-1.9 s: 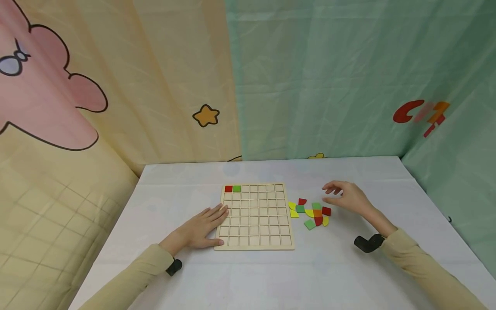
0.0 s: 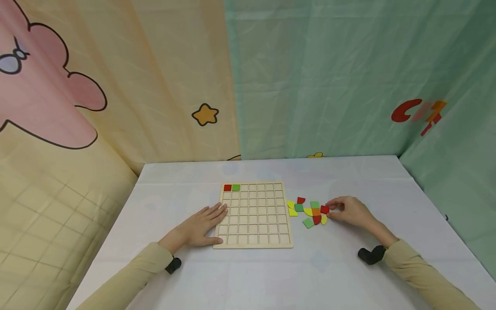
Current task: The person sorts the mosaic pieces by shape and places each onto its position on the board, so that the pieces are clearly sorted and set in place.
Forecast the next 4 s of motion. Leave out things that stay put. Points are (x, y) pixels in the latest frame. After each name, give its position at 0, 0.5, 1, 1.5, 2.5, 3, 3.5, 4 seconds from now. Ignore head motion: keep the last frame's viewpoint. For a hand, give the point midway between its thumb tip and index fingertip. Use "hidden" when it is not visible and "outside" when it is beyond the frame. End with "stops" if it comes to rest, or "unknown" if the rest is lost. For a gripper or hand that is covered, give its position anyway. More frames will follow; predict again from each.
red square mosaic tile: (325, 209) (325, 209) (326, 210) (325, 209) (323, 202) (316, 199) (309, 197) (298, 195)
right hand: (327, 213) (327, 212) (329, 213) (329, 212) (327, 205) (320, 201) (312, 200) (301, 198)

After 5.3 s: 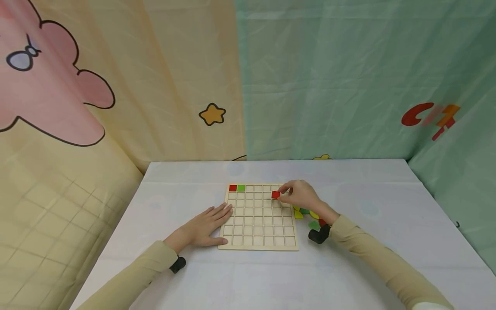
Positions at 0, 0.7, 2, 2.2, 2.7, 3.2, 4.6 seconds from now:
red square mosaic tile: (275, 195) (263, 192) (252, 189) stops
right hand: (277, 198) (264, 194) (253, 189) (251, 189) (250, 189) (250, 188) (261, 182)

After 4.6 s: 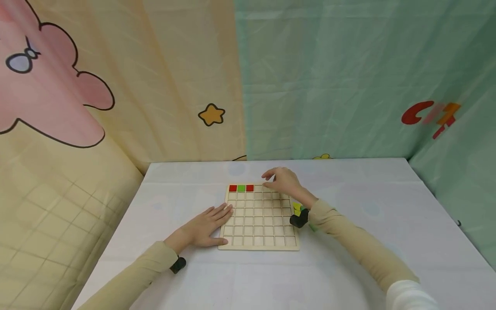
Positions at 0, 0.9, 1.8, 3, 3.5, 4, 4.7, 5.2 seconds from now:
right hand: (261, 182) (286, 182) (315, 187) (330, 197) (326, 204) (324, 206) stops

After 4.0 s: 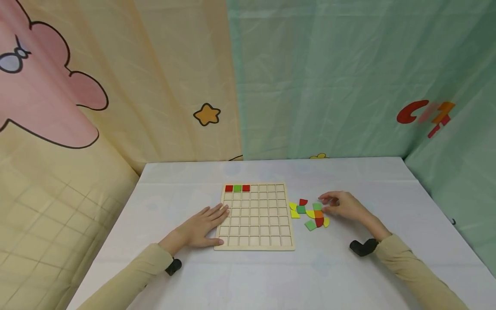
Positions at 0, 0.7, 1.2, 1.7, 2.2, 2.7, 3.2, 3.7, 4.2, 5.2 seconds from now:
light green square mosaic tile: (318, 207) (317, 206) (317, 206) (317, 206) (317, 204) (317, 204) (317, 204) (317, 204) (315, 201) (297, 197)
right hand: (320, 206) (320, 206) (321, 208) (320, 208) (319, 206) (319, 207) (319, 207) (319, 207) (317, 204) (299, 200)

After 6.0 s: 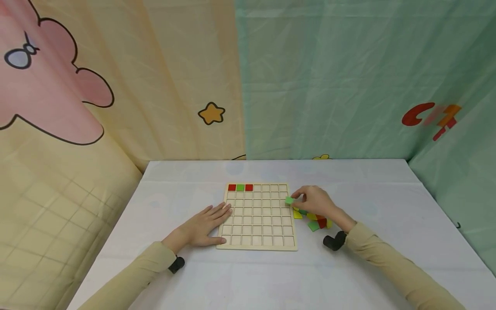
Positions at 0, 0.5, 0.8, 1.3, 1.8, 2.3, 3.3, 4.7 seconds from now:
light green square mosaic tile: (289, 201) (283, 202) (279, 202) (270, 201) (265, 196) (261, 190) stops
right hand: (290, 204) (283, 205) (279, 203) (270, 203) (265, 198) (262, 190) (258, 188) (258, 188)

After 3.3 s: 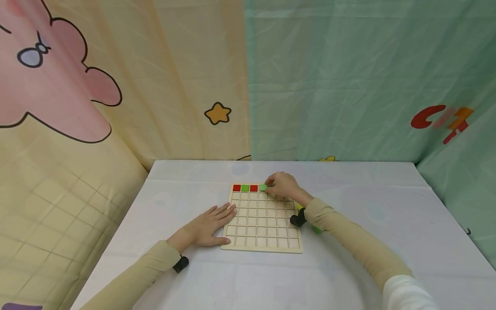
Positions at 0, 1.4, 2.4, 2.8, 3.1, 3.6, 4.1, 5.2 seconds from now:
right hand: (263, 189) (263, 188) (276, 186) (286, 185) (297, 186) (309, 192) (316, 204) (318, 224)

